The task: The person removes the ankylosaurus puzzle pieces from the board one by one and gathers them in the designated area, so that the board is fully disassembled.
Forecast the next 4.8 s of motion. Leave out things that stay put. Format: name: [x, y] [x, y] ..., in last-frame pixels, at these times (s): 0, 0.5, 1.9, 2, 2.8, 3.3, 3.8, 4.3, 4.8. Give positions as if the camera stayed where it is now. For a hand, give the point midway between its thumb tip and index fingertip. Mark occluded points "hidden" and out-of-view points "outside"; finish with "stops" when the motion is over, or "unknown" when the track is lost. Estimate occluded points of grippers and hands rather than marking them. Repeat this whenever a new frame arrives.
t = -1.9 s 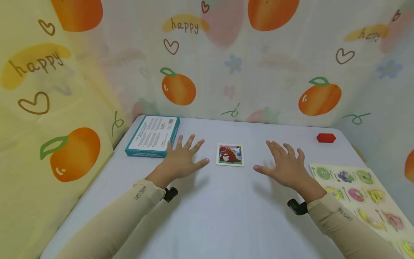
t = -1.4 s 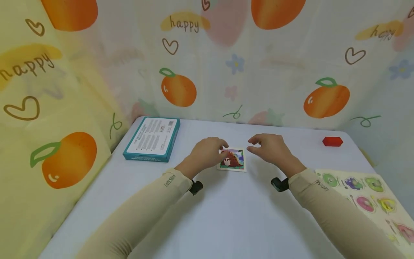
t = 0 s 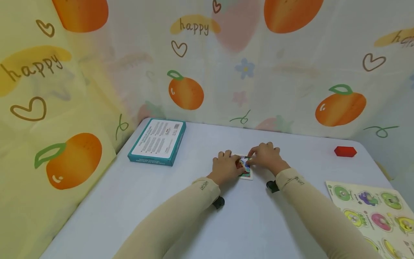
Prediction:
white and green corner puzzle piece: [247, 160] [247, 160] [247, 158] [247, 158] [303, 170] stops
right hand: [244, 160] [244, 160] [245, 160] [245, 161] [300, 171] [286, 164] [240, 160] stops

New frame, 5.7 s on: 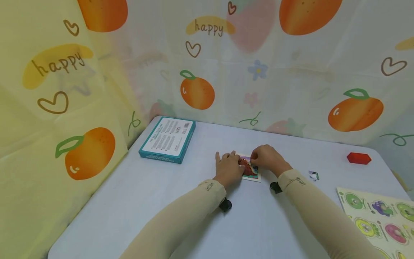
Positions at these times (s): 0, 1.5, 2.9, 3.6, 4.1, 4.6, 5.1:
pink and purple edge puzzle piece: [248, 160] [288, 168] [294, 171] stops
pink and red corner puzzle piece: [242, 160] [242, 160] [239, 159] [238, 159] [238, 159] [238, 158] [268, 162]
right hand: [247, 161] [289, 170] [239, 159] [238, 158] [238, 158] [237, 159] [268, 161]

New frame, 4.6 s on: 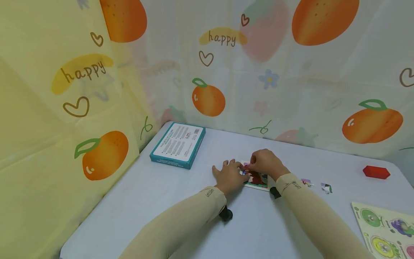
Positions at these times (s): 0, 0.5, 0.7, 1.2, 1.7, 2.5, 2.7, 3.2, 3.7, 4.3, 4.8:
pink and red corner puzzle piece: [247, 166] [279, 172] [284, 176] [288, 180] stops
blue and orange edge puzzle piece: [264, 177] [264, 177] [264, 177] [264, 177] [264, 177] [264, 177] [264, 177] [265, 176] [264, 177] [272, 170] [331, 205]
left hand: [242, 172] [243, 173] [243, 173] [242, 173] [243, 173] [252, 174] stops
right hand: [246, 167] [278, 171] [284, 175] [287, 179] [273, 176] [262, 177] [262, 177] [263, 177] [263, 175] [273, 170] [328, 202]

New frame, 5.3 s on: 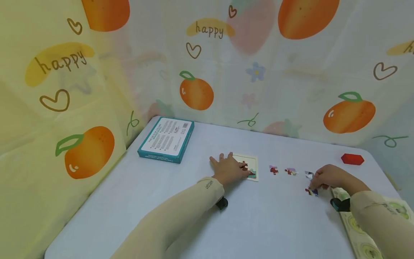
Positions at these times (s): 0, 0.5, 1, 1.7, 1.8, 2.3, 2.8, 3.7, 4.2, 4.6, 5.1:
red-brown center puzzle piece: [244, 166] [244, 166] [243, 165] [243, 166] [243, 166] [244, 165] [290, 174] [292, 189] stops
teal and red corner puzzle piece: [253, 175] [253, 175] [253, 175] [253, 175] [253, 175] [253, 175] [253, 175] [253, 175] [251, 174] [251, 173] [282, 179]

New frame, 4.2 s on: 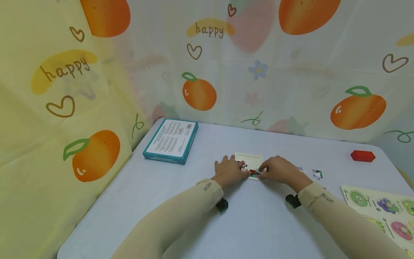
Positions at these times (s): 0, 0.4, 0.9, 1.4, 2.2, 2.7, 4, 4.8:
teal and red corner puzzle piece: [256, 173] [257, 173] [288, 178] [282, 183] hidden hidden [282, 183] [282, 183]
blue, white and brown edge puzzle piece: [243, 165] [243, 165] [243, 165] [243, 165] [244, 167] [242, 166] [268, 172] [282, 200]
left hand: [242, 166] [243, 166] [243, 167] [243, 166] [242, 165] [239, 167] [238, 176] [237, 175]
right hand: [254, 175] [254, 175] [284, 181] [279, 185] [243, 165] [243, 167] [268, 175] [272, 188]

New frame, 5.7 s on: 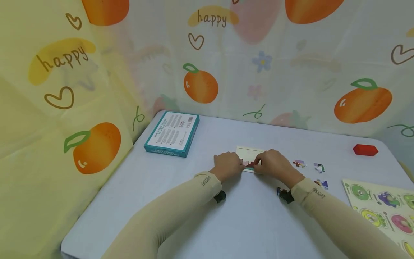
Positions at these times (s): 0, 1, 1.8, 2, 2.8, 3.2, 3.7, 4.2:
brown and green edge puzzle piece: [250, 165] [301, 198] hidden hidden hidden [301, 197] stops
green and brown corner puzzle piece: hidden [242, 164] [242, 164] [242, 164] [265, 165] [323, 196] [325, 200] [325, 200]
right hand: [251, 167] [302, 201] [248, 165] [242, 163] [265, 168] [317, 197] [322, 203] [321, 202]

